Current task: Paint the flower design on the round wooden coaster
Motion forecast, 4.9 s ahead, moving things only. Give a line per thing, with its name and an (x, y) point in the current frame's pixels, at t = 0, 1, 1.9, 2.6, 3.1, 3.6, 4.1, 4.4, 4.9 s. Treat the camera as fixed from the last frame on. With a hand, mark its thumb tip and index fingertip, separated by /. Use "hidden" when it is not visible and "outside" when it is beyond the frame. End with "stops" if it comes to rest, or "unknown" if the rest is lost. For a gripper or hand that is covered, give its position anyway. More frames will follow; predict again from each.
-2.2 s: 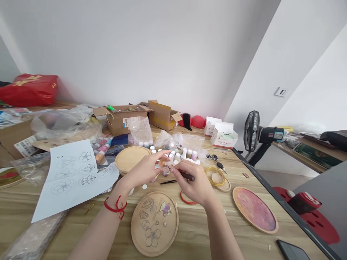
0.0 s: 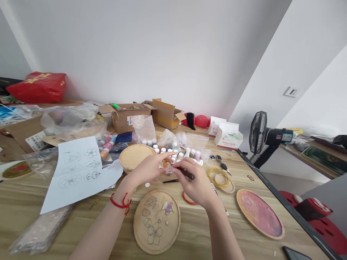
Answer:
dark-handled paintbrush: (184, 172) (187, 168) (174, 176) (177, 172) (183, 170) (186, 171) (189, 176) (177, 198) (180, 199)
small clear cup of orange paint: (166, 164) (167, 159) (163, 157) (162, 154) (165, 154) (167, 155) (166, 170) (161, 178) (162, 179)
left hand: (170, 169)/(176, 154) (172, 162)/(174, 144) (170, 156)/(158, 140) (168, 154)/(156, 137) (169, 158)/(166, 133) (169, 159)/(170, 138) (170, 171)/(167, 153) (164, 182)/(163, 168) (163, 183)/(162, 168)
right hand: (175, 171)/(170, 172) (177, 163)/(174, 169) (169, 171)/(164, 171) (170, 167)/(165, 166) (175, 165)/(170, 165) (176, 166)/(172, 170) (179, 171)/(176, 175) (170, 192)/(167, 189) (172, 193)/(168, 191)

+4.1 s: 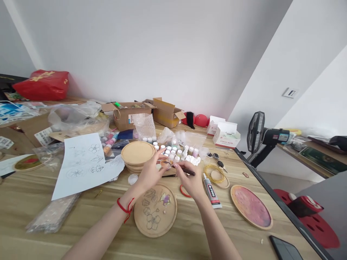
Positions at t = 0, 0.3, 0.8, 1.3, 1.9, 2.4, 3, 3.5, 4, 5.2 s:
dark-handled paintbrush: (185, 170) (174, 189) (177, 190) (175, 191) (172, 196) (171, 195) (174, 193) (168, 193) stops
small clear cup of orange paint: (164, 164) (160, 171) (161, 173) (160, 171) (160, 171) (161, 172) (162, 174) stops
left hand: (168, 165)/(166, 148) (162, 176)/(162, 163) (162, 177)/(161, 163) (161, 176)/(161, 163) (161, 176)/(161, 163) (162, 176)/(161, 164) stops
right hand: (176, 165)/(173, 168) (168, 184)/(165, 182) (169, 185)/(166, 184) (167, 187)/(165, 182) (166, 188)/(163, 185) (165, 186)/(163, 184) (166, 185)/(165, 186) (164, 185)/(162, 184) (166, 183)/(164, 184) (162, 186)/(161, 183)

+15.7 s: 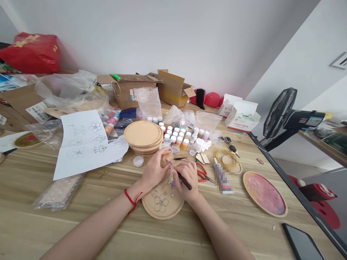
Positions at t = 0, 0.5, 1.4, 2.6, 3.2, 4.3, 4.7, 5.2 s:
dark-handled paintbrush: (183, 179) (182, 179) (181, 182) (179, 182) (181, 181) (179, 182) (180, 182) (190, 172)
left hand: (171, 162)/(168, 148) (169, 162)/(169, 149) (169, 162)/(169, 149) (168, 162)/(170, 150) (169, 161)/(171, 150) (169, 161)/(171, 150) (168, 163)/(174, 153) (167, 162)/(173, 153)
right hand: (173, 170)/(171, 170) (173, 171)/(170, 169) (173, 171)/(171, 171) (171, 171)/(169, 171) (173, 171)/(171, 171) (173, 171)/(170, 173) (174, 169)/(172, 173) (183, 163)/(180, 169)

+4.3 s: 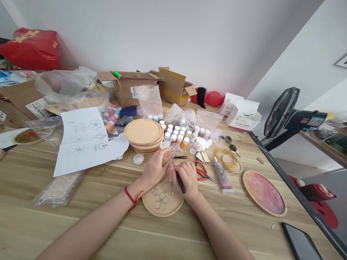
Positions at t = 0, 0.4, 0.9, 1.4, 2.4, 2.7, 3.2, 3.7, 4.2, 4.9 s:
dark-handled paintbrush: (179, 180) (180, 180) (190, 170) (188, 173) (188, 167) (189, 170) (178, 180) (189, 167) (186, 170) (183, 171)
right hand: (173, 170)/(171, 171) (175, 168)/(173, 172) (183, 162)/(180, 167) (179, 166)/(177, 168) (182, 157)/(177, 165) (181, 161)/(177, 166) (173, 170)/(172, 175) (182, 157)/(178, 165) (176, 163)/(172, 165) (173, 166)/(170, 171)

